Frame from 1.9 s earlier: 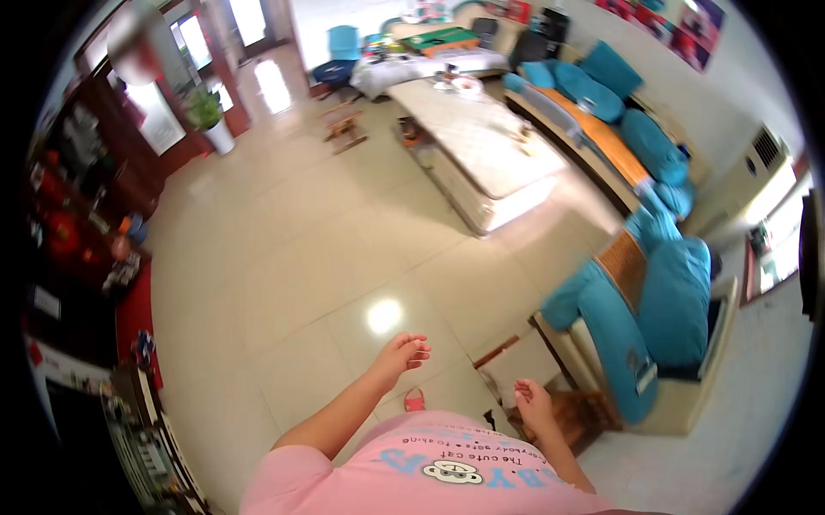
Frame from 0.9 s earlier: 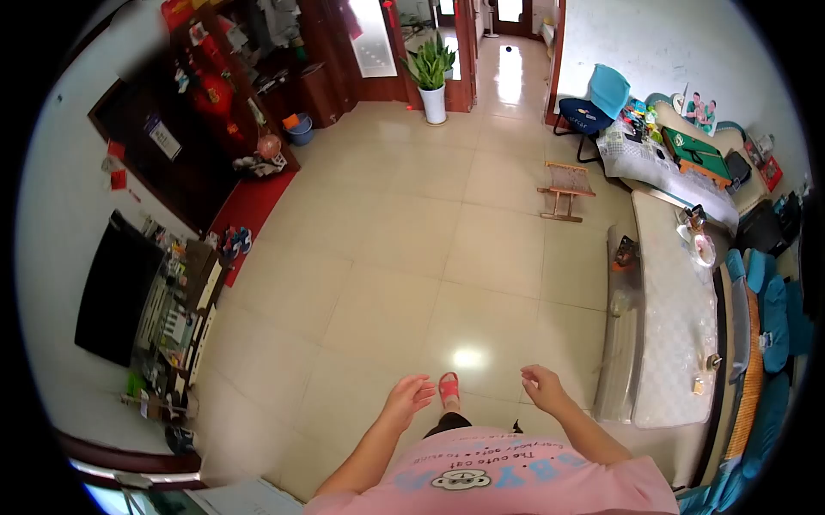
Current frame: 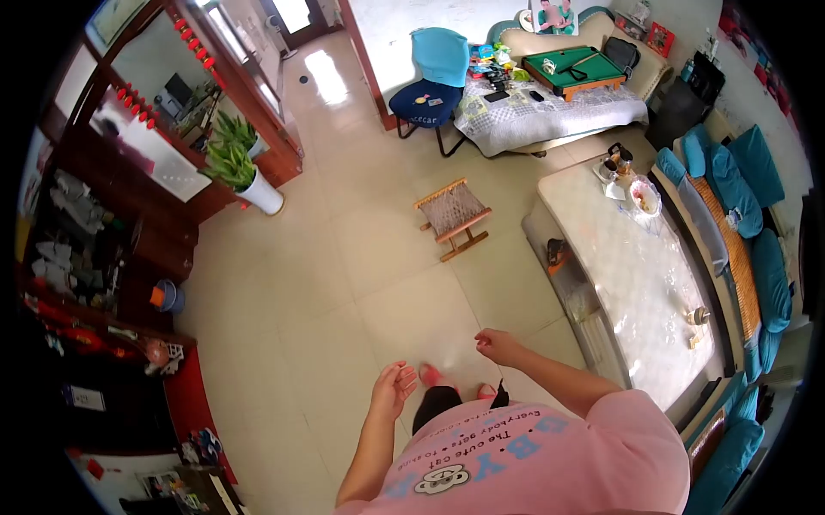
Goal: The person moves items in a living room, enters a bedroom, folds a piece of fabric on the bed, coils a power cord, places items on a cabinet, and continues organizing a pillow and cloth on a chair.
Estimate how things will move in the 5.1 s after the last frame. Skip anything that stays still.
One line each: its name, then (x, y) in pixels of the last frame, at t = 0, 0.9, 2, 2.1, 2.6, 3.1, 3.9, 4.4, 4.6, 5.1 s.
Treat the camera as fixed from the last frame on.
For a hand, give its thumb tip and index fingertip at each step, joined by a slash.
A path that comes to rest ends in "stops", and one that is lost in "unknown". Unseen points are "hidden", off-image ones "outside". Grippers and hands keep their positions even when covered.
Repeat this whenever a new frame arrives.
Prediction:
wooden folding stool with woven seat: (452, 214) (452, 214) (452, 214) (452, 214) (452, 214) (452, 214) (452, 214) (452, 214) (452, 214) (401, 144)
left hand: (396, 367)/(403, 364) (395, 122)/(399, 125) (351, 90)/(355, 91) (351, 87)/(355, 88) (363, 73)/(366, 74) (368, 72)/(371, 72) (367, 77)/(369, 78) (370, 94)/(371, 97) (368, 109)/(366, 113) (376, 137)/(368, 136)
right hand: (481, 347)/(480, 339) (461, 151)/(465, 152) (404, 106)/(408, 109) (399, 99)/(402, 102) (407, 70)/(407, 72) (416, 65)/(414, 66) (423, 61)/(422, 62) (422, 85)/(423, 86) (412, 100)/(417, 102) (406, 134)/(414, 137)

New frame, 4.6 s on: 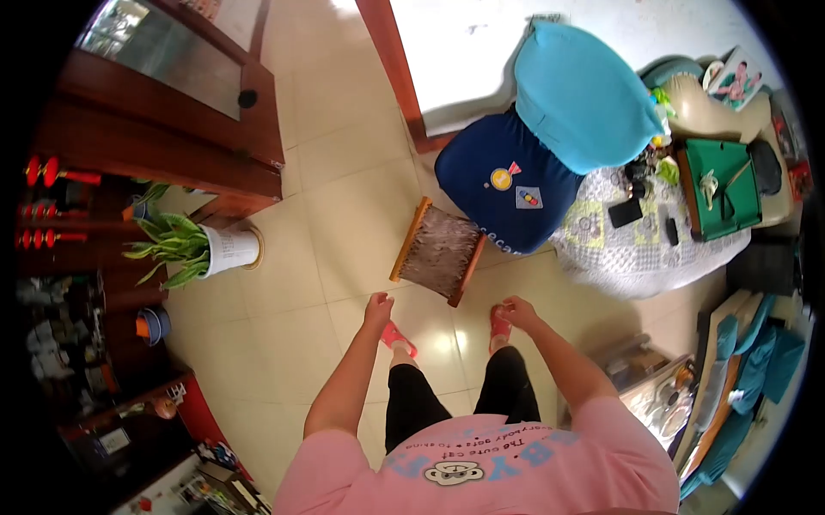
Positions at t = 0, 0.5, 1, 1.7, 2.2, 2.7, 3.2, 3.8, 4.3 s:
wooden folding stool with woven seat: (440, 251) (442, 251) (453, 253) (467, 227) (461, 223) (461, 223) (461, 223) hidden hidden
left hand: (391, 297)/(385, 293) (401, 274)/(386, 257) (408, 265)/(404, 255) (443, 224)/(430, 212) (373, 302)/(375, 297) (258, 334)/(267, 326) (193, 357)/(196, 350) (226, 444)/(227, 438) (201, 468)/(201, 463)
right hand: (497, 313)/(504, 303) (457, 277)/(470, 274) (463, 282)/(467, 281) (482, 258)/(484, 258) (509, 338)/(510, 337) (367, 386)/(373, 374) (266, 349)/(268, 340) (235, 390)/(235, 387) (189, 434)/(191, 430)

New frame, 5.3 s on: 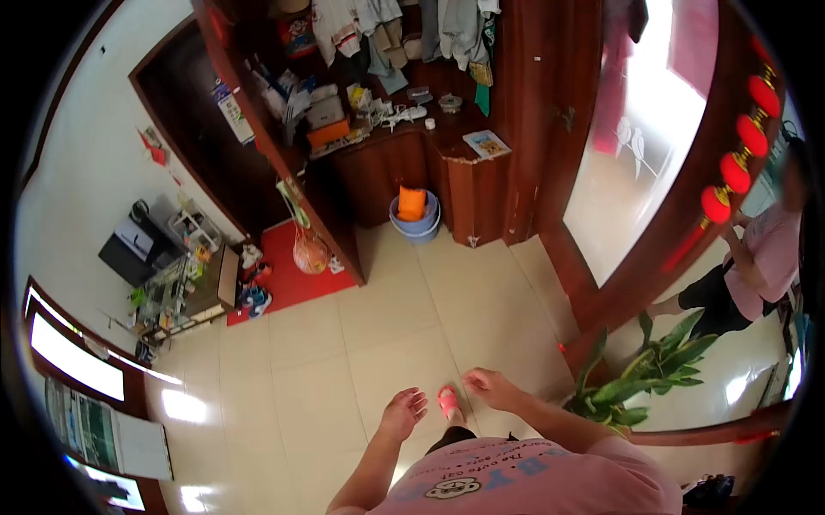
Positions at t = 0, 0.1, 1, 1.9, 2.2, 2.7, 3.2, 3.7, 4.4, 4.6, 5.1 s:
white packet with teal stripe: hidden hidden (447, 93) (447, 93) (445, 94) (445, 95) (413, 93) (407, 105) (404, 106) (405, 109) (406, 112)
round clear plastic container: (450, 103) (450, 103) (450, 103) (450, 103) (450, 103) (450, 103) (450, 103) (440, 86) (415, 58) stops
small white-capped bottle: (431, 124) (431, 124) (431, 124) (431, 124) (431, 124) (431, 124) (431, 124) (431, 124) (431, 124) (428, 119) (441, 89)
left hand: (410, 394)/(416, 390) (406, 347)/(412, 344) (384, 161)/(389, 163) (374, 125)/(377, 129) (377, 123)/(379, 126) (381, 117)/(383, 121) (406, 89)/(411, 93) (404, 99)/(404, 102) (402, 100)/(403, 104) (403, 104)/(404, 107) (403, 108)/(404, 111)
right hand: (469, 384)/(466, 377) (480, 351)/(478, 345) (443, 142)/(443, 142) (446, 88)/(446, 88) (447, 91)/(448, 91) (446, 90)/(447, 90) (419, 88)/(418, 88) (445, 97)/(446, 100) (430, 100)/(436, 99) (424, 111)/(423, 105) (438, 88)/(441, 83)

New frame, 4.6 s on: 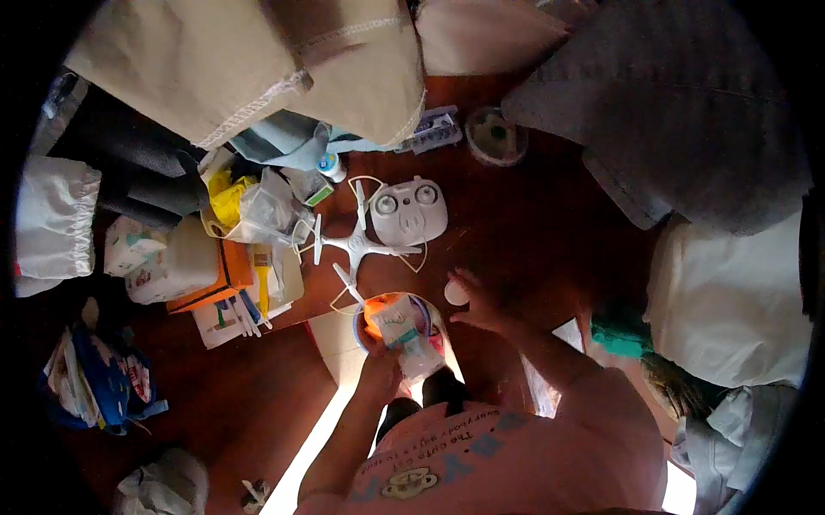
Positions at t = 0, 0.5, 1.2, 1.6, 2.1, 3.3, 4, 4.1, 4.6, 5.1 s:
white packet with teal stripe: (406, 339) (408, 347) (421, 296) (487, 180) (494, 140) stops
small white-capped bottle: (456, 292) (499, 141) (502, 118) stops
white drone remote controller: (409, 212) (409, 212) (409, 212) (409, 212) (409, 212) (397, 206) (473, 211) (479, 213) (511, 204) (510, 203)
white quadcopter drone: (357, 243) (357, 243) (357, 243) (357, 243) (357, 243) (357, 243) (360, 238) (359, 239) (367, 243) (417, 227)
left hand: (402, 346)/(402, 330) (402, 357)/(401, 340) (416, 310)/(418, 300) (413, 322)/(416, 309) (393, 336)/(402, 326) (355, 331)/(350, 316) (350, 307)/(348, 297) (341, 301)/(341, 295) (344, 301)/(340, 290) (389, 276)/(386, 273)
right hand: (456, 313)/(454, 274) (493, 145)/(506, 125) (453, 320)/(448, 305) (507, 194)/(508, 187) (532, 144)/(535, 137) (415, 210)/(423, 208) (497, 219)/(497, 220) (505, 223)/(503, 222) (538, 221)/(536, 217) (523, 231)/(515, 233)

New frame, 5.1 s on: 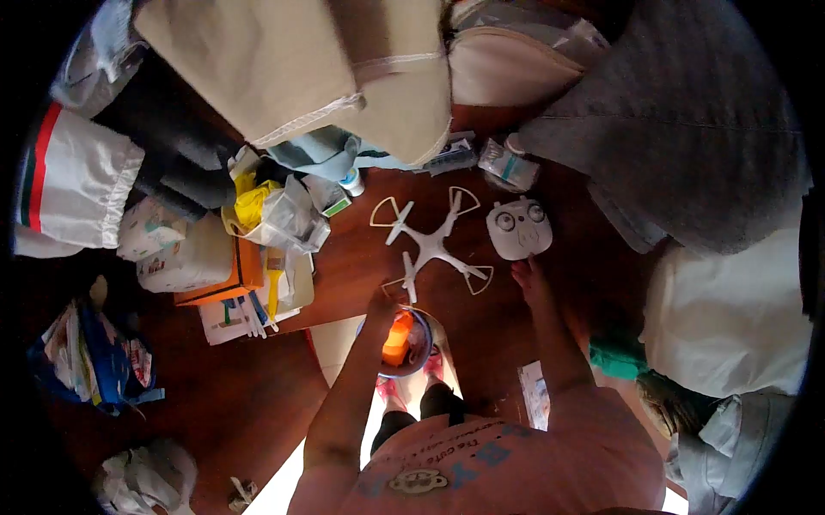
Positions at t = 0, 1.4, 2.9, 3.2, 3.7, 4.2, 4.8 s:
wooden door with frosted glass panel: hidden outside (687, 505) (693, 498) (703, 502) (714, 492) (713, 493)
left hand: (401, 289)/(398, 286) (342, 445)/(348, 436) (532, 498)/(533, 493) (549, 491)/(550, 486) (630, 494)/(635, 484) (672, 452)/(688, 441) (661, 458)/(678, 449)
right hand: (531, 255)/(523, 257) (424, 470)/(426, 470) (673, 442)/(679, 433) (666, 424)/(668, 421) (673, 434)/(672, 431) (664, 431)/(668, 426) (660, 433)/(667, 426)

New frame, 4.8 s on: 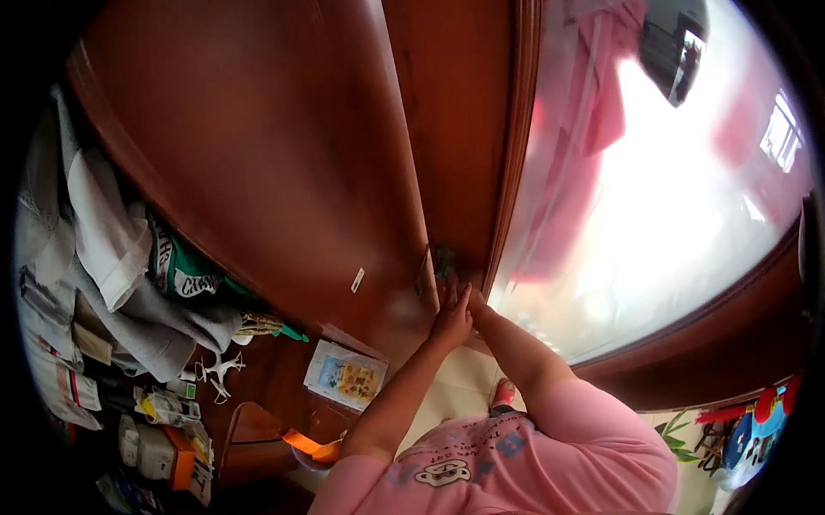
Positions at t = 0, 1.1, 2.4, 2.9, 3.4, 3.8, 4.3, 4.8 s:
wooden door with frosted glass panel: (625, 206) (649, 174) (601, 135) (558, 108) (488, 120) hidden hidden hidden
left hand: (467, 312)/(468, 283) (471, 329)/(468, 297) (470, 185)/(469, 183) (448, 145)/(447, 145) (403, 125)/(404, 126) (357, 124)/(358, 126) (305, 134)/(303, 137) (257, 156)/(255, 159)
right hand: (450, 298)/(452, 285) (485, 217)/(488, 218) (550, 171)/(553, 169) (558, 165)/(563, 162) (526, 155)/(540, 152) (425, 129)/(430, 128) (392, 118)/(393, 117) (308, 134)/(310, 135)

